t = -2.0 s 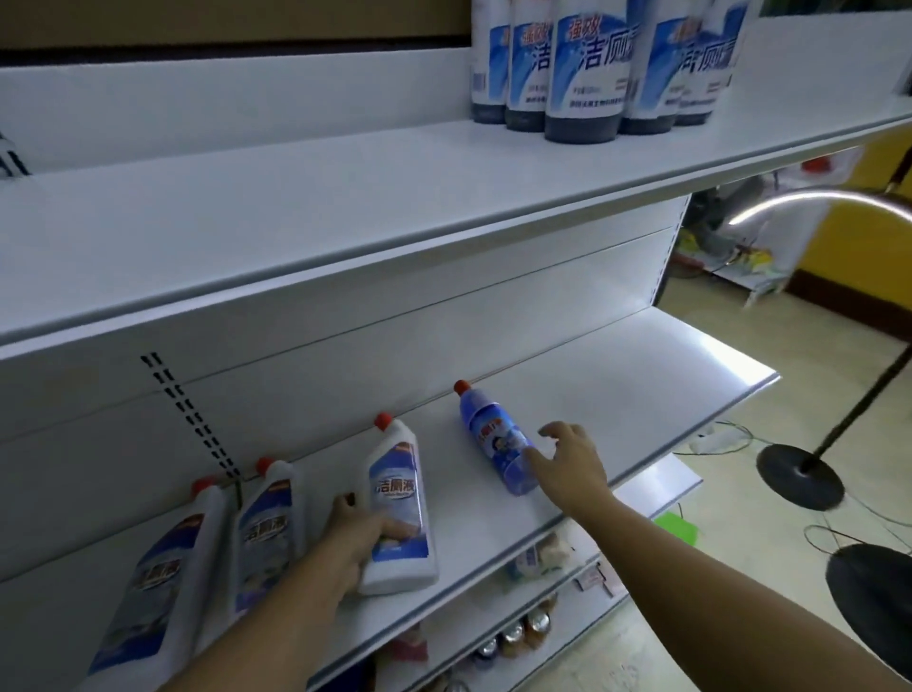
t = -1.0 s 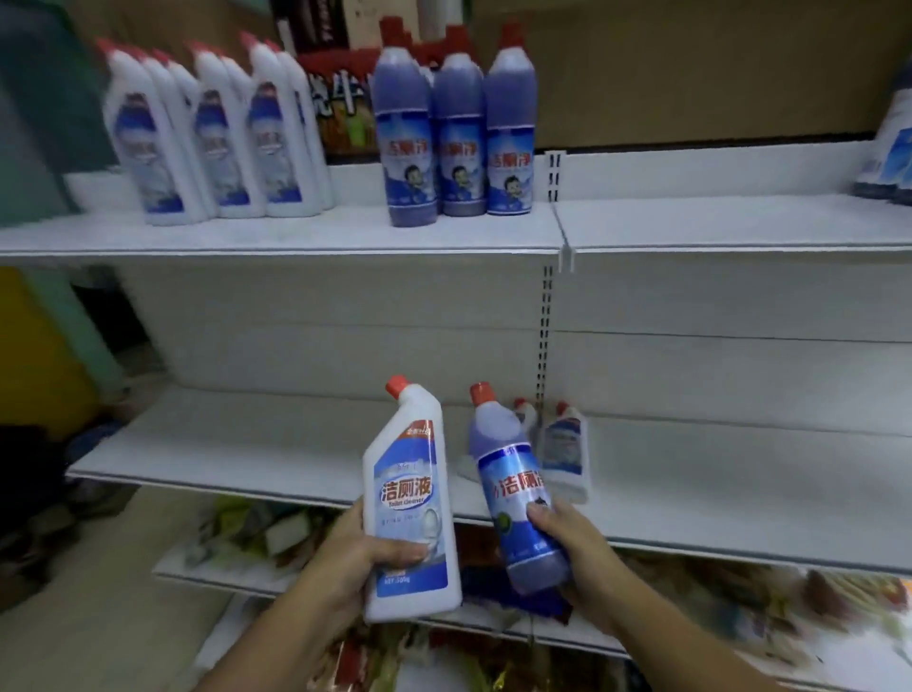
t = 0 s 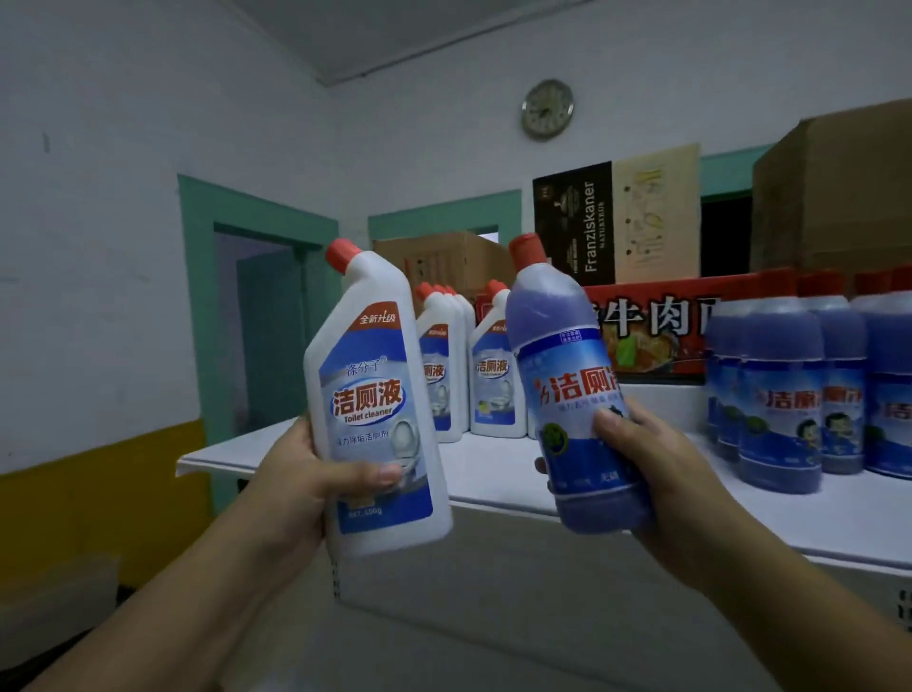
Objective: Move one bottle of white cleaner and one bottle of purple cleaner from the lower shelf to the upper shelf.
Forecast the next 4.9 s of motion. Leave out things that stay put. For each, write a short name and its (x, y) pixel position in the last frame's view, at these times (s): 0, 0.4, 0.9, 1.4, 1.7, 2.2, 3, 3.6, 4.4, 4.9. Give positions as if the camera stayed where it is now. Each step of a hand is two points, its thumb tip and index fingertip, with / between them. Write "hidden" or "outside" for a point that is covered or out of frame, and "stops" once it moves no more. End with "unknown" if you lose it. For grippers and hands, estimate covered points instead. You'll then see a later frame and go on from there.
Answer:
white angled-neck cleaner bottle: (375, 407) (447, 367) (475, 372) (486, 367) (488, 364) (489, 372) stops
purple cleaner bottle with red cap: (573, 388) (537, 348) (562, 325) (576, 327) (582, 332) (659, 367) outside (871, 373) (859, 371) (868, 401)
left hand: (424, 485)/(394, 414) (468, 406)/(447, 357) (479, 405)/(440, 334) (501, 450)/(516, 387) (508, 443)/(519, 381) (580, 392)/(600, 379) (844, 410)/(882, 426) outside outside outside
right hand: (599, 433)/(557, 397) (535, 363)/(537, 354) (542, 345)/(556, 336) (566, 340)/(570, 337) (575, 339)/(577, 341) (642, 388)/(656, 379) outside (868, 402)/(856, 373) (873, 398)/(858, 401) outside

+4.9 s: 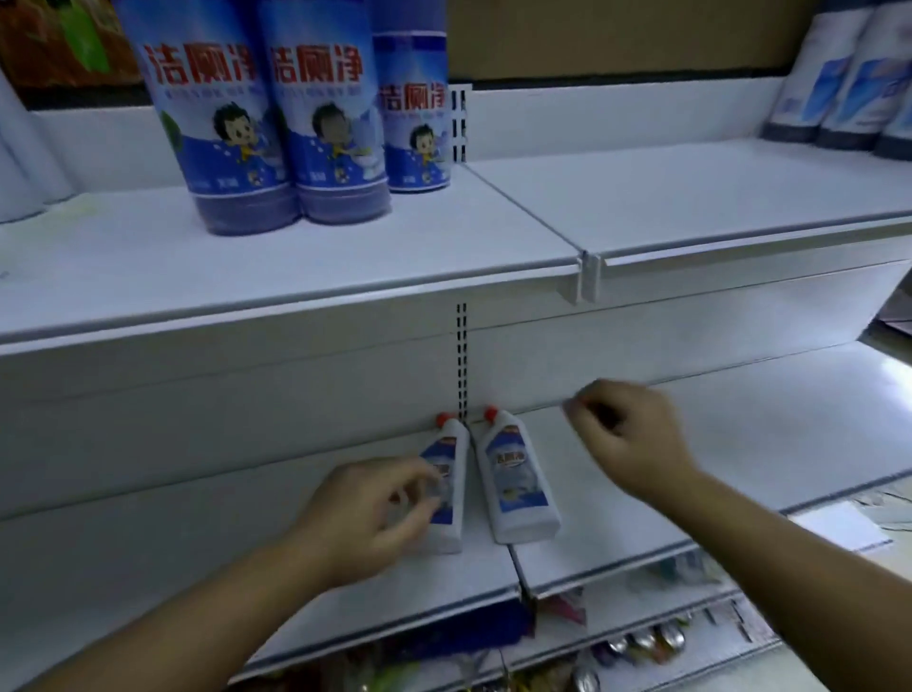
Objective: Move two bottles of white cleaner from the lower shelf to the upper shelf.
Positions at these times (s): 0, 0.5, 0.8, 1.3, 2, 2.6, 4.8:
white angled-neck cleaner bottle: (445, 485) (445, 495) (446, 541) outside hidden outside hidden
white angled-neck cleaner bottle: (514, 477) (518, 475) (519, 516) outside hidden outside outside
left hand: (443, 495)/(448, 488) (491, 512)/(432, 517) (481, 583)/(424, 565) outside unknown
right hand: (567, 398)/(571, 418) (506, 495)/(524, 500) (514, 538)/(523, 535) outside unknown

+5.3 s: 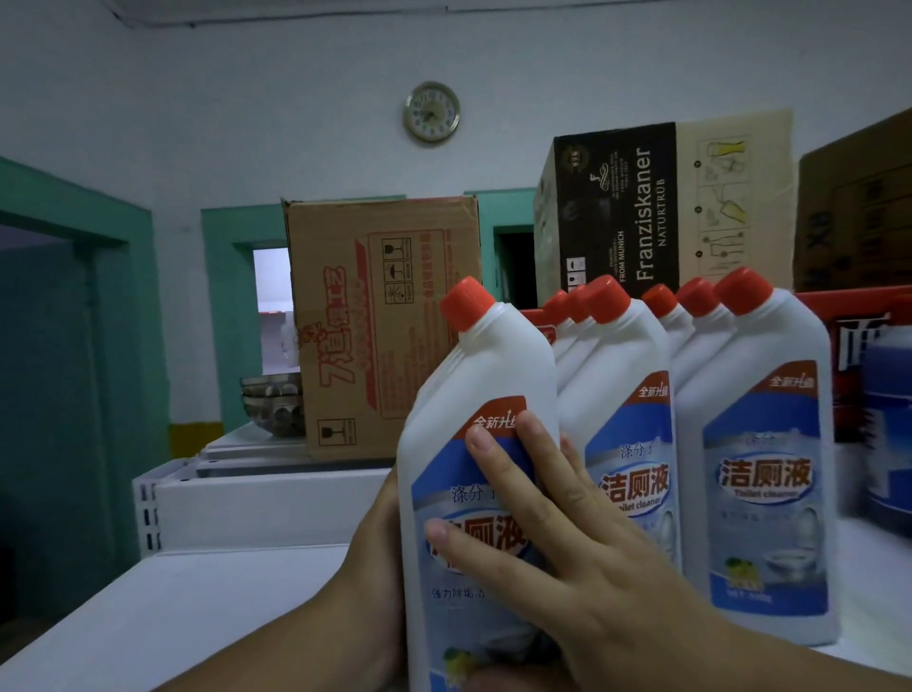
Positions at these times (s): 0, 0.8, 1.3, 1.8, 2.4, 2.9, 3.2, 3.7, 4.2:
white angled-neck cleaner bottle: (627, 464) (627, 464) (630, 463) (598, 458) (604, 463) (593, 465) stops
white angled-neck cleaner bottle: (760, 468) (760, 468) (740, 459) (749, 463) (748, 461) (747, 455) (706, 450) (704, 455) (726, 454)

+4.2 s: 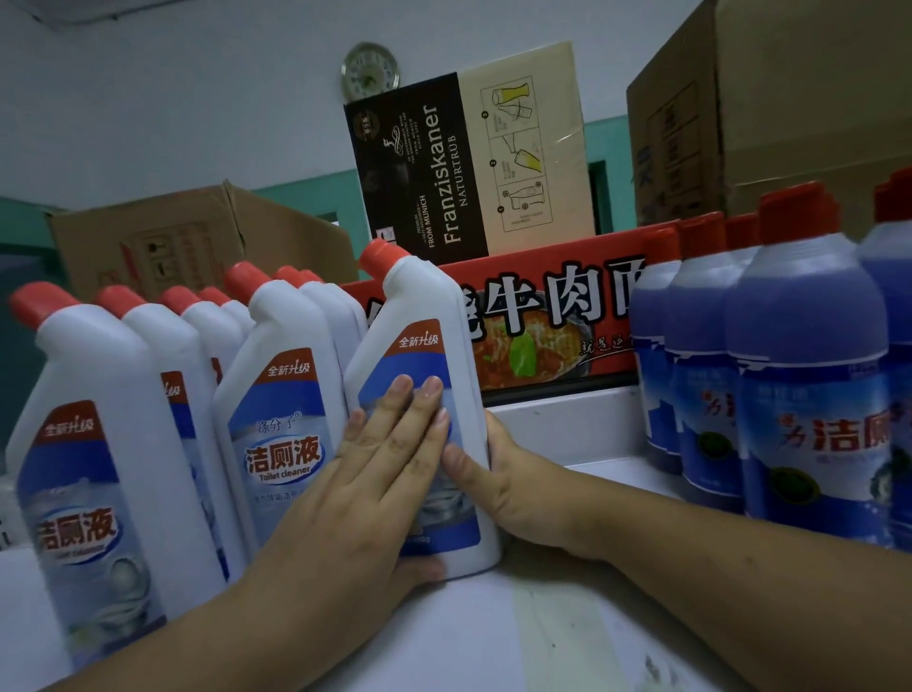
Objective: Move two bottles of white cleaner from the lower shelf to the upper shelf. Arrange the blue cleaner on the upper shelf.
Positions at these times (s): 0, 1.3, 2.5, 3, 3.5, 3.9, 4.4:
left hand: (457, 549)/(447, 396) (832, 574)/(658, 355) unknown
right hand: (428, 445)/(441, 387) outside/(910, 431) outside/(818, 342) outside/(865, 338) unknown

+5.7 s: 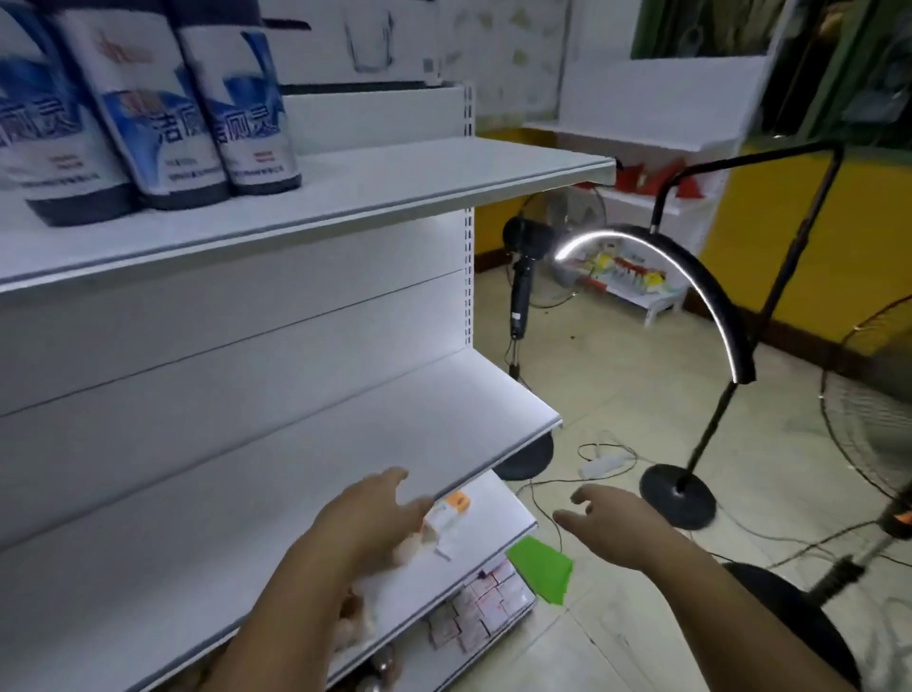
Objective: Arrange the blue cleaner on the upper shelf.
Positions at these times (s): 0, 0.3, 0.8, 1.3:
left hand: (433, 493)/(409, 463) (391, 436)/(385, 421) (191, 139)/outside (199, 157)/outside
right hand: (553, 505)/(569, 490) (446, 425)/(446, 425) (226, 56)/outside (182, 83)/(203, 51)

